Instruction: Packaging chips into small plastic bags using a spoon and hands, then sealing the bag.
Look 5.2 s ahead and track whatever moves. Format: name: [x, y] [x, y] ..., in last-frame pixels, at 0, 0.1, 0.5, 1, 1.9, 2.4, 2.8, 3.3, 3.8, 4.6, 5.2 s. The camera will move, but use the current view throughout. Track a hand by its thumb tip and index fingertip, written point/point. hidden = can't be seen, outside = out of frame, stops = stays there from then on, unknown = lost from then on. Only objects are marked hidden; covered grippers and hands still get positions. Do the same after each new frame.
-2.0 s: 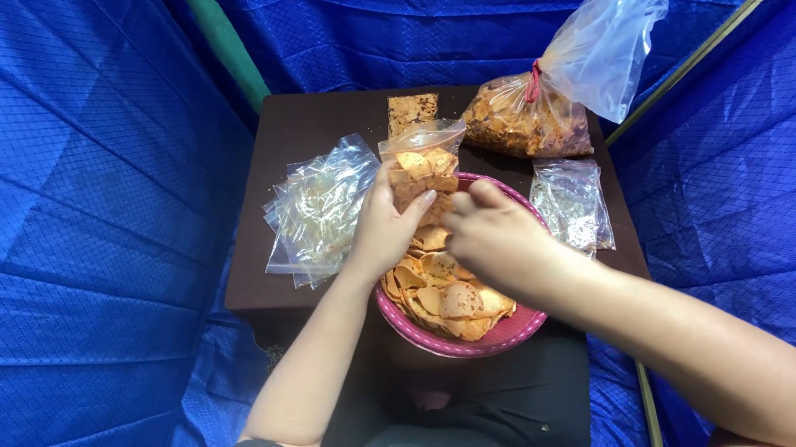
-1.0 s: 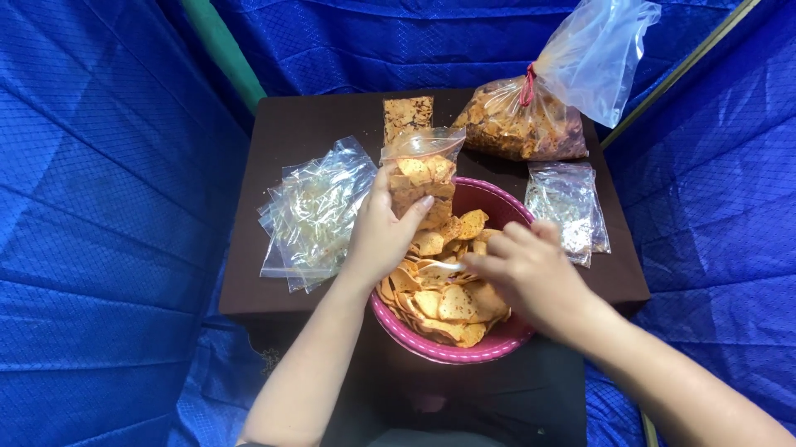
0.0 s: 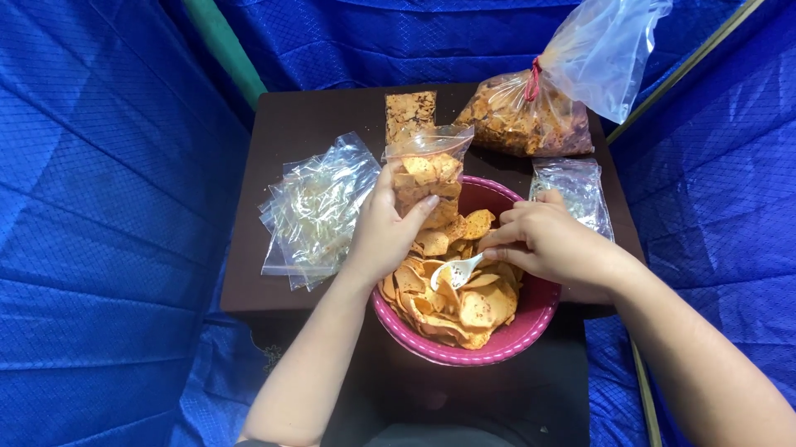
small clear zip bag of chips: [428, 175] [428, 174] [428, 176] [427, 177] [413, 179] [409, 191] [417, 193] [421, 197] [432, 206] stops
white plastic spoon: [459, 269] [458, 268] [458, 263] [454, 265] [465, 276] [461, 260] [465, 264] [449, 287] [452, 284] [457, 288] [459, 293]
left hand: [436, 202]/[413, 167] [434, 201]/[413, 168] [431, 203]/[410, 167] [433, 205]/[414, 168] [428, 204]/[398, 162] [427, 212]/[394, 171] [428, 217]/[399, 176] [431, 220]/[406, 185] [439, 231]/[418, 199] stops
right hand: [485, 257]/[485, 254] [489, 254]/[488, 250] [487, 255]/[489, 247] [468, 259]/[470, 252] [492, 274]/[488, 267] [506, 261]/[501, 259] [506, 273]/[503, 265] [488, 288]/[483, 280] [488, 287]/[477, 279] [499, 286]/[490, 277] [500, 291]/[492, 286]

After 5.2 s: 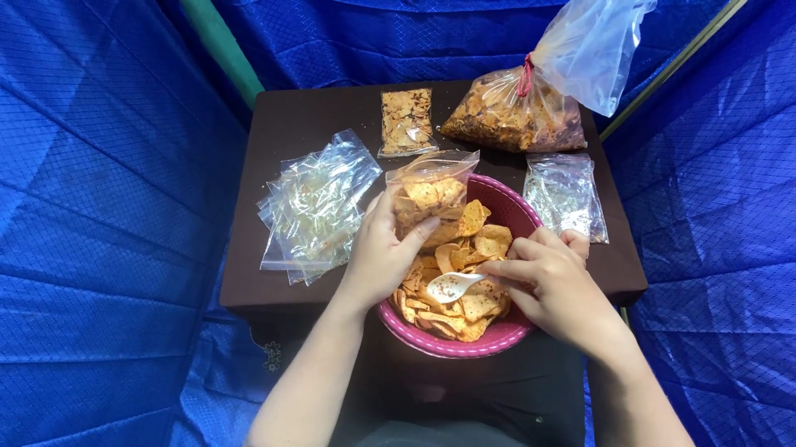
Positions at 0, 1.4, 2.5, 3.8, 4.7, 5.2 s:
small clear zip bag of chips: [430, 199] [432, 202] [437, 203] [441, 211] stops
white plastic spoon: [455, 284] [449, 287] [459, 295] [482, 160] [491, 131] [463, 157]
right hand: [495, 282]/[488, 277] [492, 284]/[483, 276] [496, 286]/[487, 281] [523, 150]/[510, 143] [549, 113]/[537, 113] [518, 138]/[504, 145]

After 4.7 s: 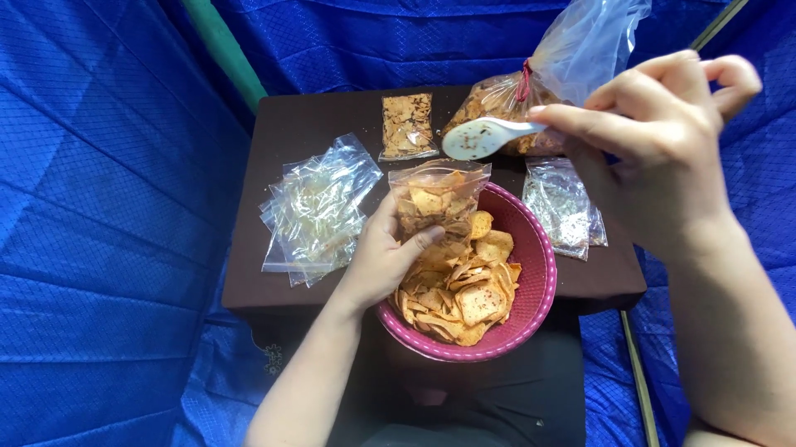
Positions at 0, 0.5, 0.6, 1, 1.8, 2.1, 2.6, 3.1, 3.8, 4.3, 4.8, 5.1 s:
small clear zip bag of chips: [438, 209] [440, 212] [432, 208] [443, 213] [446, 218] [445, 219] [448, 217] [449, 217] [449, 218] [453, 222] [444, 223] [446, 226]
white plastic spoon: [489, 134] [462, 160] [471, 139] [500, 148] [502, 161] [466, 158] [516, 154] [533, 166] [530, 165] [507, 165] [514, 154] [477, 172]
left hand: [440, 229]/[429, 184] [442, 230]/[428, 184] [437, 226]/[422, 182] [441, 232]/[431, 186] [442, 234]/[436, 189] [443, 233]/[437, 187] [439, 232]/[435, 189] [436, 231]/[435, 188] [437, 231]/[432, 188] [440, 235]/[440, 193] [448, 241]/[442, 182] [452, 244]/[438, 186]
right hand: [545, 116]/[533, 116] [516, 141]/[501, 148] [529, 126]/[516, 126] [563, 120]/[549, 127] [553, 135]/[545, 141] [523, 134]/[505, 141] [572, 130]/[563, 123] [587, 141]/[577, 129] [584, 136]/[571, 126] [559, 144]/[549, 139] [557, 129]/[561, 127] [532, 145]/[526, 160]

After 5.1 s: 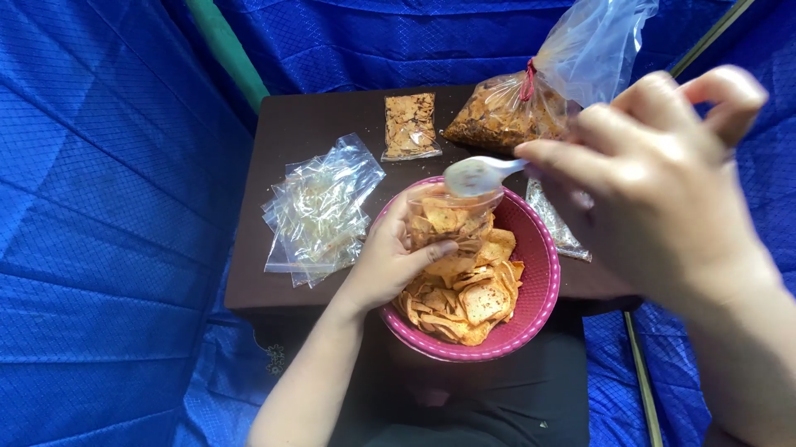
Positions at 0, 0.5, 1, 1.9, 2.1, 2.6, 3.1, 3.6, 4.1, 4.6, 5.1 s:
small clear zip bag of chips: [449, 227] [447, 226] [445, 226] [454, 224] [456, 224] [458, 228] [457, 228] [454, 227] [445, 229] [427, 210] [459, 223]
white plastic spoon: [481, 173] [474, 174] [469, 178] [532, 168] [527, 176] [527, 178] [508, 179] [491, 162] [466, 192] [481, 226] [496, 236]
left hand: [456, 245]/[441, 186] [455, 241]/[442, 188] [454, 240]/[442, 193] [448, 235]/[447, 187] [448, 234]/[447, 187] [448, 235]/[451, 188] [447, 234]/[451, 192] [445, 232]/[448, 188] [443, 226]/[439, 181] [431, 217]/[416, 173] [463, 211]/[460, 173]
right hand: [537, 145]/[531, 161] [549, 157]/[524, 177] [528, 177]/[509, 185] [592, 142]/[579, 135] [584, 149]/[566, 145] [577, 149]/[560, 145] [550, 148]/[540, 150] [536, 134]/[540, 139] [529, 184]/[503, 175] [513, 239]/[505, 227] [493, 185]/[488, 183]

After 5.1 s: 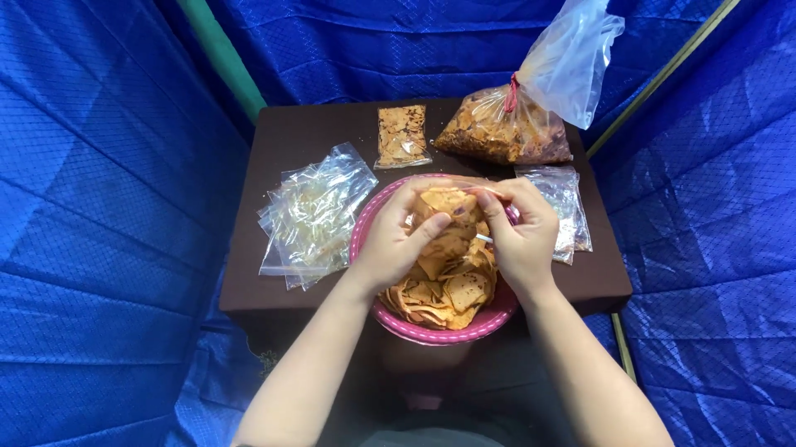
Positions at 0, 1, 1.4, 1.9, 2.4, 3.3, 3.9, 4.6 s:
left hand: [450, 214]/[448, 178] [417, 199]/[424, 196] [419, 202]/[424, 194] [464, 202]/[459, 199] [462, 210]/[453, 206] [460, 212]/[454, 208] [461, 214]/[453, 209] [456, 205]/[456, 204]
right hand: [479, 190]/[474, 188] [479, 197]/[472, 199] [485, 197]/[477, 202] [472, 200]/[467, 201] [471, 201]/[467, 203] [468, 202]/[467, 208] stops

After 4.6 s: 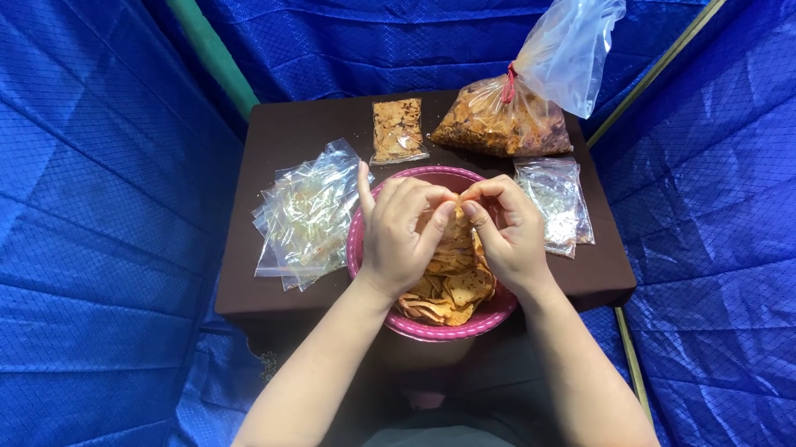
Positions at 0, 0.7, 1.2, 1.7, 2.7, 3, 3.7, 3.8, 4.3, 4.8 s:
left hand: [453, 202]/[453, 201] [459, 210]/[454, 206] [456, 210]/[452, 207] [456, 209]/[451, 207] [456, 209]/[450, 206] [458, 211]/[451, 205] [453, 209]/[447, 194] [452, 210]/[448, 195] [456, 215]/[454, 179] [454, 217]/[451, 180]
right hand: [462, 201]/[463, 200] [474, 198]/[468, 206] [473, 199]/[467, 205] [468, 200]/[467, 204] [471, 200]/[466, 201] [474, 200]/[466, 204] [481, 198]/[475, 203] [477, 199]/[473, 200] [470, 206]/[468, 210] [462, 212]/[463, 212]

